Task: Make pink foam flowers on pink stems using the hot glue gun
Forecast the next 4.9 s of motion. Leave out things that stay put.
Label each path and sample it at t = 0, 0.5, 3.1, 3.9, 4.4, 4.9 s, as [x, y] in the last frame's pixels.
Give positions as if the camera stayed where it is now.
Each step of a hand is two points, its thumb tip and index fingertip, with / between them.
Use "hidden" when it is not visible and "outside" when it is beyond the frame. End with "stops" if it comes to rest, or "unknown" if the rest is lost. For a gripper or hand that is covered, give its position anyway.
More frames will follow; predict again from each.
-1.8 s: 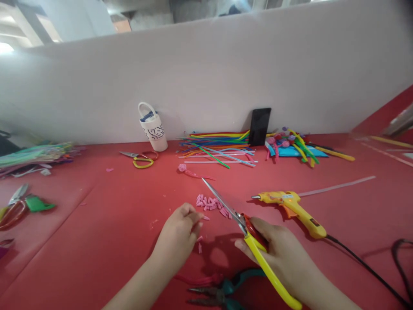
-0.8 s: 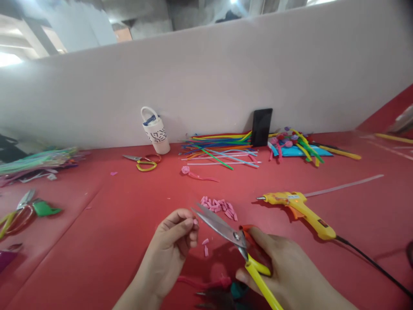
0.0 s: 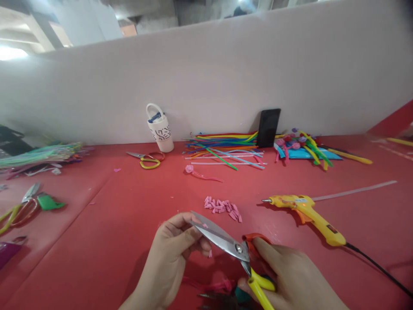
large scissors with yellow and red handles: [247, 258] [254, 246] hidden [179, 227] [180, 226] [182, 225]
black smartphone: [268, 128] [268, 128] [232, 213] [237, 230] [240, 235] [237, 237]
right hand: [239, 275]/[259, 274] [243, 256]/[266, 265] [230, 225]/[232, 186] [241, 269]/[241, 197] [250, 237]/[244, 200] [256, 219]/[236, 208]

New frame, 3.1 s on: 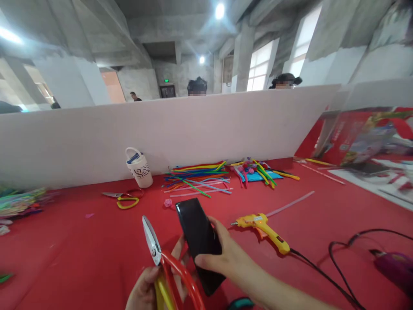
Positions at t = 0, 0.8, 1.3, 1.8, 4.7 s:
large scissors with yellow and red handles: hidden [154, 268] [155, 266] [157, 265] [228, 231]
black smartphone: [201, 244] [199, 258] [199, 261] [198, 263] [238, 175]
right hand: [198, 255]/[202, 217] [204, 294]/[207, 227] [210, 262]/[207, 230] [215, 245]/[204, 238] [221, 239]/[239, 260]

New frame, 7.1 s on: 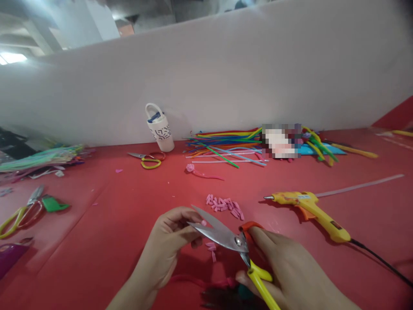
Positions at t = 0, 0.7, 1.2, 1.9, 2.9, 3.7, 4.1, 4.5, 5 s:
large scissors with yellow and red handles: [245, 251] [242, 250] [243, 254] [244, 255] [256, 224] [244, 242] [242, 244] [242, 248] [243, 250]
small pink foam piece: hidden hidden hidden hidden [209, 198] [202, 217] stops
left hand: [204, 231]/[201, 224] [210, 229]/[203, 226] [205, 230]/[200, 228] [203, 227]/[201, 227] [206, 204]/[211, 207] [203, 220]/[199, 218] [203, 218]/[202, 220] stops
right hand: [237, 268]/[253, 260] [239, 266]/[251, 262] [237, 273]/[252, 269] [236, 270]/[248, 269] [245, 227]/[269, 239] [241, 257]/[258, 253] [238, 261]/[255, 260] [237, 266]/[252, 263] [237, 262]/[255, 266]

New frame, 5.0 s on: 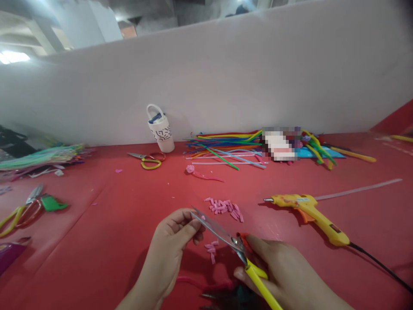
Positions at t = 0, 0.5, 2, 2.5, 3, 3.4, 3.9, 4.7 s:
large scissors with yellow and red handles: [242, 252] [242, 250] [250, 238] [241, 249] [241, 250] [243, 247] [257, 228] [252, 230]
small pink foam piece: [203, 218] [203, 219] [203, 218] [201, 221] [203, 220] [200, 220] [212, 225] hidden
left hand: [203, 222]/[203, 220] [203, 223]/[203, 220] [205, 221]/[203, 222] [204, 221]/[201, 222] [204, 222]/[203, 221] [203, 222]/[200, 224] [209, 227]/[217, 230] [205, 206]/[206, 210]
right hand: [236, 265]/[254, 269] [237, 265]/[253, 267] [242, 251]/[261, 253] [238, 265]/[254, 263] [239, 263]/[254, 267] [235, 260]/[260, 268] [244, 232]/[271, 242] [244, 238]/[269, 246]

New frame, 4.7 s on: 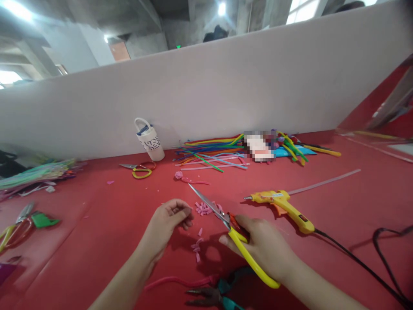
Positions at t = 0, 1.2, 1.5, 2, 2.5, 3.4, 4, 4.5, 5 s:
large scissors with yellow and red handles: [230, 226] [224, 246] [237, 227] [236, 225] [236, 222] [224, 241] [227, 248] [226, 248] [238, 227]
small pink foam piece: [192, 211] [181, 219] [182, 215] [200, 232] hidden hidden hidden hidden hidden
left hand: [189, 209]/[190, 212] [182, 223]/[181, 222] [180, 219]/[183, 215] [195, 229]/[200, 233] unknown
right hand: [223, 235]/[244, 239] [217, 258]/[237, 260] [222, 235]/[243, 245] [224, 230]/[249, 238] [225, 226]/[249, 235] [218, 260]/[235, 249] [216, 267]/[235, 261] [218, 261]/[234, 263] [223, 234]/[245, 245]

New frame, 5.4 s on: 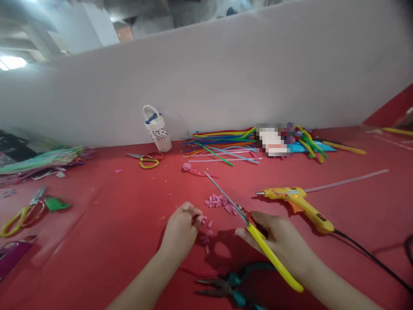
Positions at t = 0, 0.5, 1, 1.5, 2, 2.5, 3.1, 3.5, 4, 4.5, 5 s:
large scissors with yellow and red handles: [248, 224] [250, 219] [248, 220] [246, 221] [247, 221] [239, 228] [236, 239] [236, 240] [253, 223] [247, 219] [243, 221]
small pink foam piece: hidden hidden [207, 205] [206, 205] [212, 211] [200, 206] [195, 214] [195, 215] [199, 218] hidden hidden
left hand: [200, 218]/[206, 220] [204, 206]/[211, 207] [206, 205]/[205, 204] [206, 205]/[207, 204] [209, 214]/[212, 216] [202, 210]/[201, 208] [197, 213]/[198, 216] [197, 214]/[197, 221] [197, 214]/[200, 216] [205, 207]/[214, 206] [205, 207]/[210, 208]
right hand: [233, 229]/[260, 237] [237, 226]/[265, 235] [236, 227]/[263, 235] [233, 226]/[260, 235] [234, 225]/[260, 233] [232, 242]/[253, 240] [230, 253]/[249, 250] [230, 254]/[252, 256] [237, 226]/[263, 236] [236, 222]/[262, 231] [234, 223]/[257, 233]

